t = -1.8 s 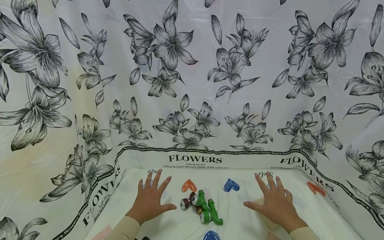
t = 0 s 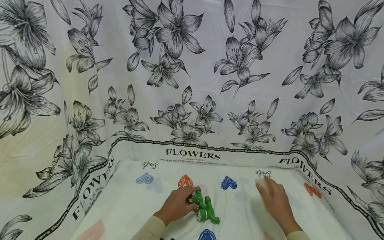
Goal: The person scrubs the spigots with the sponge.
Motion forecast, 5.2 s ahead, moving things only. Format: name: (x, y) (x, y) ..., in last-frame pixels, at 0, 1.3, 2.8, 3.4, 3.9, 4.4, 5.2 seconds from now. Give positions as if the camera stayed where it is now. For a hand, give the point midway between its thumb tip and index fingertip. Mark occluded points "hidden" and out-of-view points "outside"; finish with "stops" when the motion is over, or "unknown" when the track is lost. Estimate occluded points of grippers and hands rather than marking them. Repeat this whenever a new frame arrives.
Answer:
green plastic spigot: (199, 198) (203, 182) (209, 184) (202, 175) (210, 186) (208, 187) (202, 178)
cream sponge: (262, 184) (224, 181) (220, 180) (212, 185) (225, 181) (219, 184) (213, 185)
left hand: (195, 199) (194, 175) (202, 176) (200, 175) (203, 178) (202, 177) (198, 176)
right hand: (258, 181) (217, 169) (215, 174) (206, 180) (219, 174) (213, 177) (206, 180)

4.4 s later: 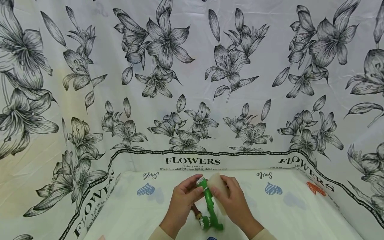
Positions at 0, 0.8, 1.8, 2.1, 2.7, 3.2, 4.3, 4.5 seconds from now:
green plastic spigot: (207, 192) (201, 183) (199, 182) (199, 185) (202, 188) (207, 191) (203, 189) (201, 188)
cream sponge: (217, 189) (210, 189) (208, 192) (212, 191) (216, 191) (222, 186) (218, 194) (214, 191)
right hand: (211, 181) (204, 186) (204, 188) (206, 187) (211, 182) (218, 179) (213, 185) (210, 187)

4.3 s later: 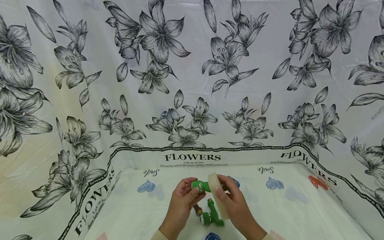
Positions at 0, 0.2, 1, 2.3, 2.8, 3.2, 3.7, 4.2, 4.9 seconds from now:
left hand: (194, 184) (193, 184) (197, 188) (194, 185) (194, 185) (195, 187) (196, 187) (194, 187) (210, 200)

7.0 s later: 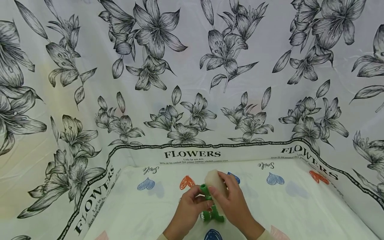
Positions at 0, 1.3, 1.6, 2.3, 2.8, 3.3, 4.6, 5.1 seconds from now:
green plastic spigot: (205, 191) hidden (202, 190) (211, 193) (202, 177) (200, 179) (201, 177) (209, 184)
cream sponge: (214, 186) (207, 188) (211, 185) (219, 183) (208, 191) (211, 191) (209, 194) (220, 196)
left hand: (208, 197) (203, 191) (206, 195) (211, 202) (202, 189) (199, 186) (199, 186) (204, 192)
right hand: (209, 179) (201, 184) (205, 180) (215, 177) (203, 187) (206, 184) (204, 187) (212, 183)

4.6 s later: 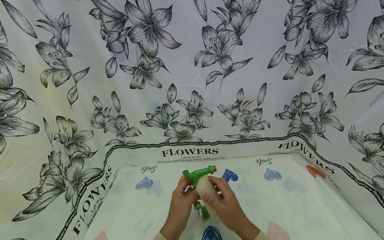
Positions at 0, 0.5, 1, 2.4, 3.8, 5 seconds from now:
green plastic spigot: (197, 175) (206, 182) (201, 176) (194, 179) (193, 184) (191, 183)
cream sponge: (206, 191) (217, 194) (209, 194) (206, 195) (204, 198) (208, 187)
left hand: (196, 184) (201, 190) (196, 184) (194, 185) (192, 183) (187, 180)
right hand: (201, 185) (208, 180) (204, 185) (201, 188) (200, 191) (202, 175)

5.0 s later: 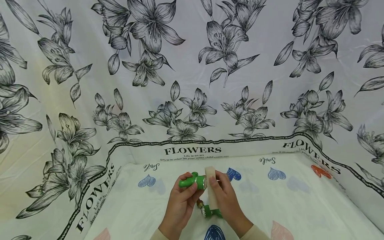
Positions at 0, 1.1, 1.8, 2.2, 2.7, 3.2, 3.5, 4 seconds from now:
green plastic spigot: (194, 182) (193, 176) (188, 178) (186, 179) (178, 177) (153, 176) (140, 190) (131, 205)
cream sponge: (212, 187) (210, 178) (205, 181) (204, 183) (196, 184) (210, 179) (215, 178) (217, 179)
left hand: (190, 180) (192, 175) (189, 176) (185, 178) (178, 172) (151, 177) (137, 194) (129, 211)
right hand: (206, 174) (206, 168) (201, 171) (198, 172) (191, 175) (206, 168) (211, 167) (213, 167)

